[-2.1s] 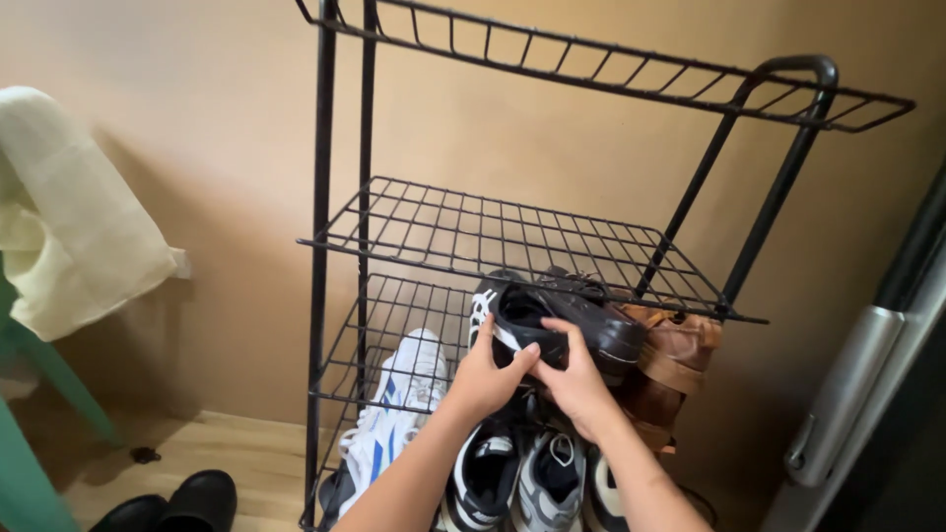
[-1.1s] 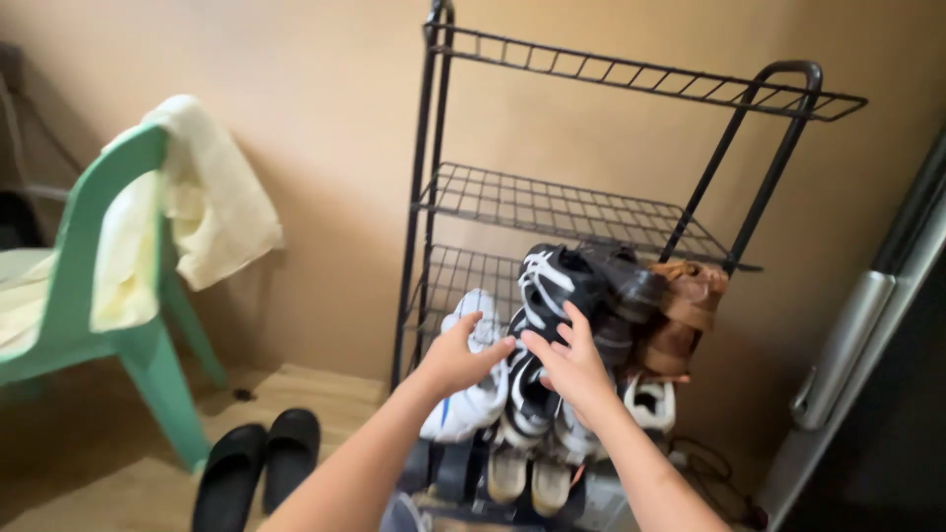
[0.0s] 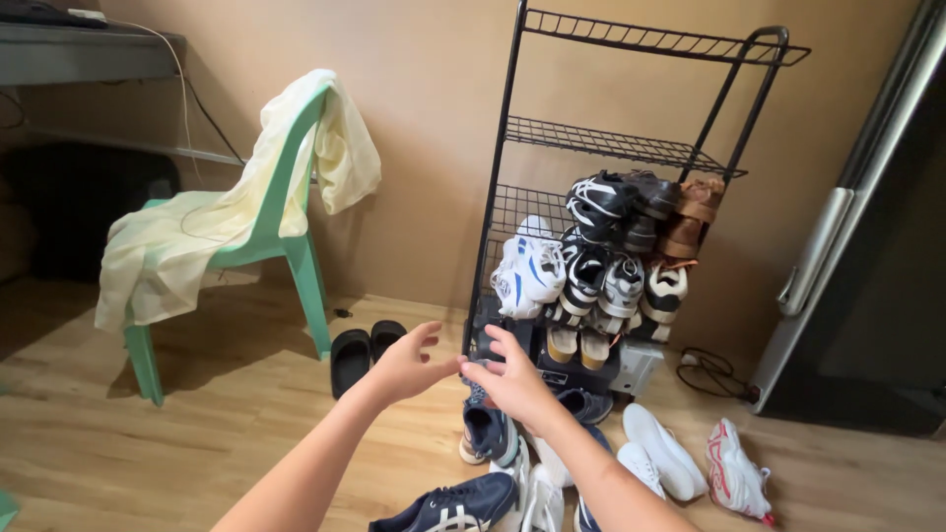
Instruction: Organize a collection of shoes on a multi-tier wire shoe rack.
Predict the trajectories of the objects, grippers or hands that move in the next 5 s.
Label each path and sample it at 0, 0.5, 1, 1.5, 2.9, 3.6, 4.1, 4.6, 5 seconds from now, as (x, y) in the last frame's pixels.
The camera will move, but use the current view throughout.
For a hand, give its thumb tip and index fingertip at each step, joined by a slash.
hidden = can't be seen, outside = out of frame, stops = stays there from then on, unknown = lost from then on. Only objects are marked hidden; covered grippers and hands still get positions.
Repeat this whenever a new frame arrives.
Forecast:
navy sneaker with white stripes: (451, 507) (451, 507) (451, 507) (444, 514) (456, 407) (491, 324) (541, 249) (555, 222) (550, 206)
left hand: (462, 364)/(434, 323) (453, 394)/(426, 357) (455, 436)/(427, 409) (453, 481)/(425, 460) (439, 398)/(416, 382) (490, 290)/(466, 268) (539, 250)/(519, 232) (549, 222)/(538, 212) (541, 209)/(532, 203)
right hand: (465, 368)/(490, 329) (453, 393)/(477, 361) (463, 436)/(482, 417) (478, 483)/(489, 468) (459, 411)/(500, 408) (500, 325)/(513, 303) (553, 238)/(561, 231) (569, 215)/(569, 214) (553, 222)/(565, 199)

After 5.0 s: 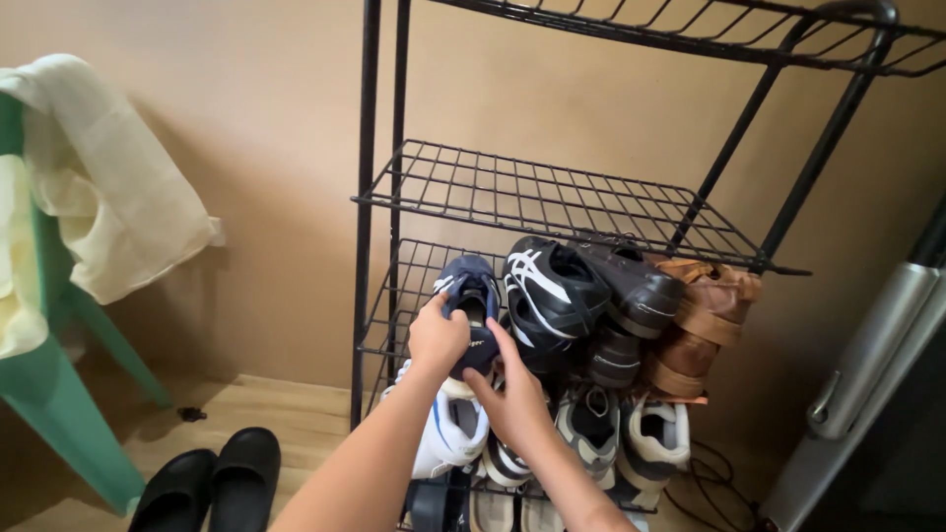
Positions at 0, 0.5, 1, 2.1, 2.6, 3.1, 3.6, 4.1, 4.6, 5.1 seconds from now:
left hand: (454, 312)/(442, 293) (494, 322)/(456, 292) (499, 326)/(454, 297) outside outside outside outside outside outside outside/(471, 479)
right hand: (465, 375)/(490, 319) (487, 344)/(500, 305) (489, 349)/(508, 310) outside outside outside outside outside outside outside

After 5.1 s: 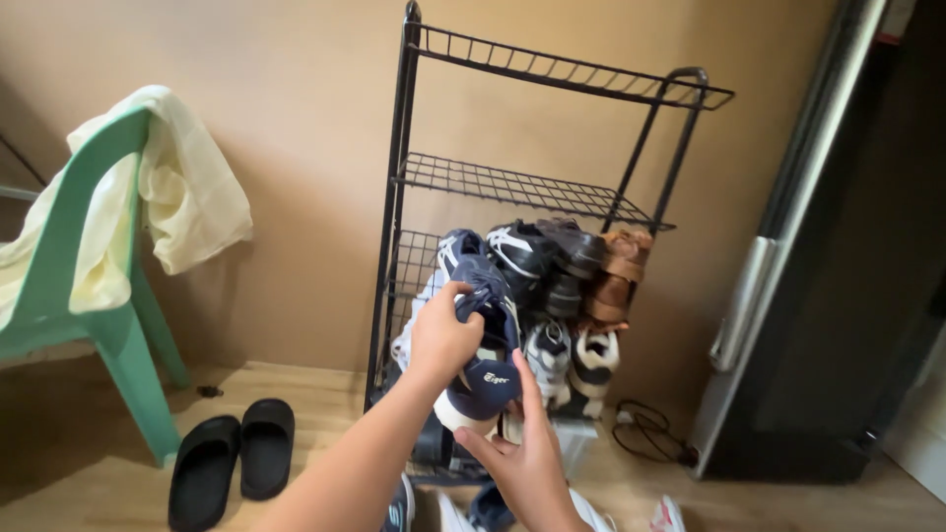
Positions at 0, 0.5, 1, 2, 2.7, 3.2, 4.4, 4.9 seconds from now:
navy sneaker with white stripes: (482, 343) (476, 233) (473, 214) (477, 219) (471, 233) stops
left hand: (473, 315)/(466, 288) (472, 226)/(457, 215) (456, 264)/(455, 240) (489, 266)/(459, 229) (479, 300)/(434, 285) (474, 374)/(418, 338) (544, 470)/(482, 398) (466, 488)/(419, 439)
right hand: (460, 427)/(518, 344) (463, 275)/(497, 237) (467, 234)/(493, 203) (484, 252)/(517, 234) (489, 294)/(519, 277) (496, 378)/(534, 334) (565, 503)/(598, 423) (491, 520)/(522, 464)

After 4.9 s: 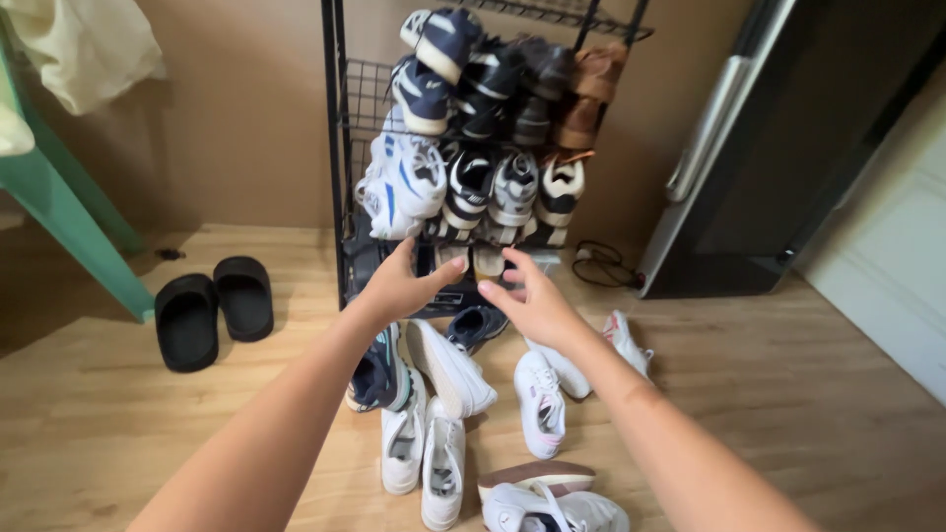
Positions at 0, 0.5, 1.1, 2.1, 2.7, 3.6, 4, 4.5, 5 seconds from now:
white Puma sneaker: (451, 369) (451, 369) (451, 369) (429, 360) (433, 330) (417, 179) (376, 131) (355, 103) (345, 47)
left hand: (461, 266)/(409, 240) (411, 315)/(373, 306) (399, 362)/(364, 337) (453, 366)/(419, 359) (453, 324)/(417, 334) (421, 201)/(382, 189) (362, 144)/(358, 135) (354, 112)/(325, 108) (352, 45)/(319, 63)
right hand: (485, 289)/(508, 250) (424, 332)/(441, 303) (390, 371)/(396, 348) (444, 389)/(457, 375) (443, 347)/(453, 328) (428, 254)/(424, 208) (385, 231)/(445, 150) (354, 157)/(394, 90) (333, 82)/(366, 41)

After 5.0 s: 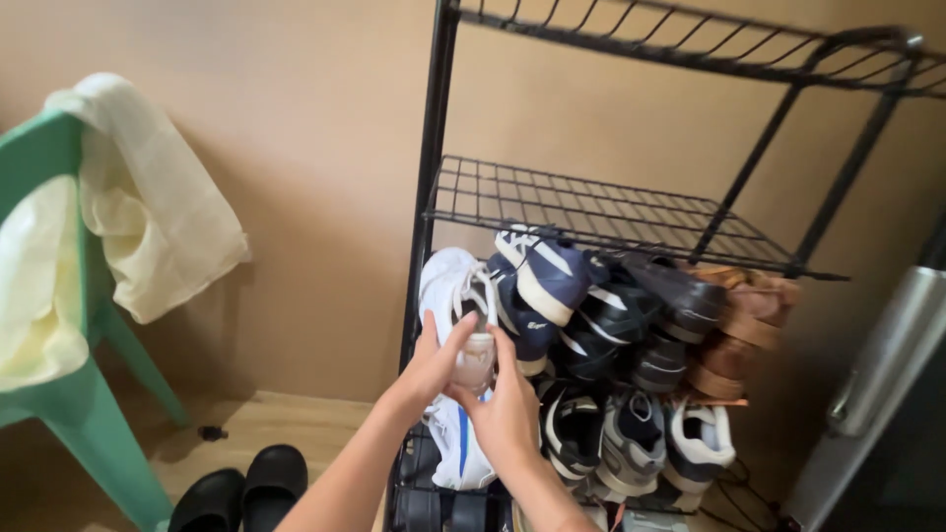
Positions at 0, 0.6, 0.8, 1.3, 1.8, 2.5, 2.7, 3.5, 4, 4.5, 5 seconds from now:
white Puma sneaker: (460, 313) (461, 302) (463, 305) (448, 296) stops
left hand: (470, 319)/(424, 315) (480, 333)/(433, 308) (482, 334)/(433, 310) (530, 376)/(470, 352) outside/(668, 513) outside outside outside outside outside outside
right hand: (444, 388)/(492, 328) (457, 364)/(483, 307) (457, 366)/(486, 309) (528, 426)/(560, 355) outside/(734, 507) outside outside outside outside outside outside

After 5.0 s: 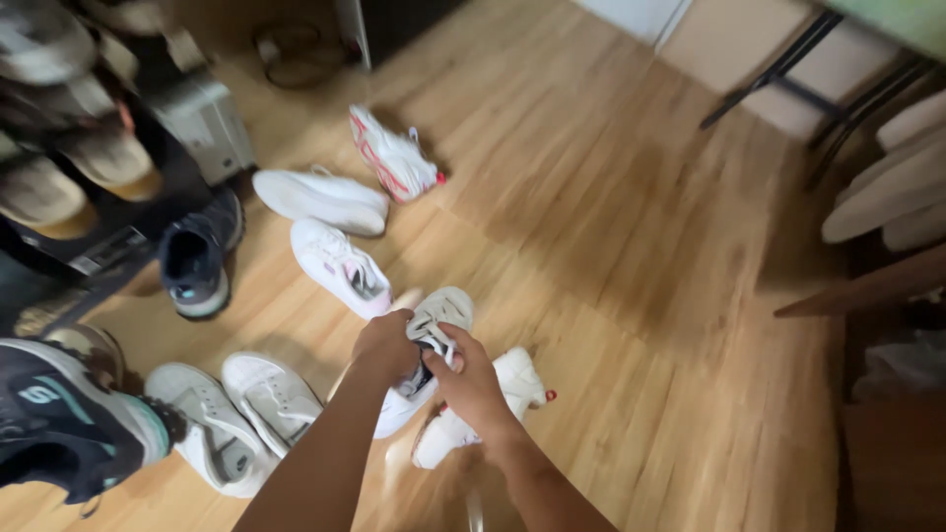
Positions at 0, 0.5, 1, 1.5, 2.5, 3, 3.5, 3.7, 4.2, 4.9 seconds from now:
white Puma sneaker: (423, 355) (346, 302) outside hidden hidden hidden hidden hidden hidden hidden
left hand: (417, 349)/(411, 315) (314, 298)/(310, 238) outside unknown
right hand: (428, 354)/(437, 330) (308, 404)/(364, 288) outside unknown

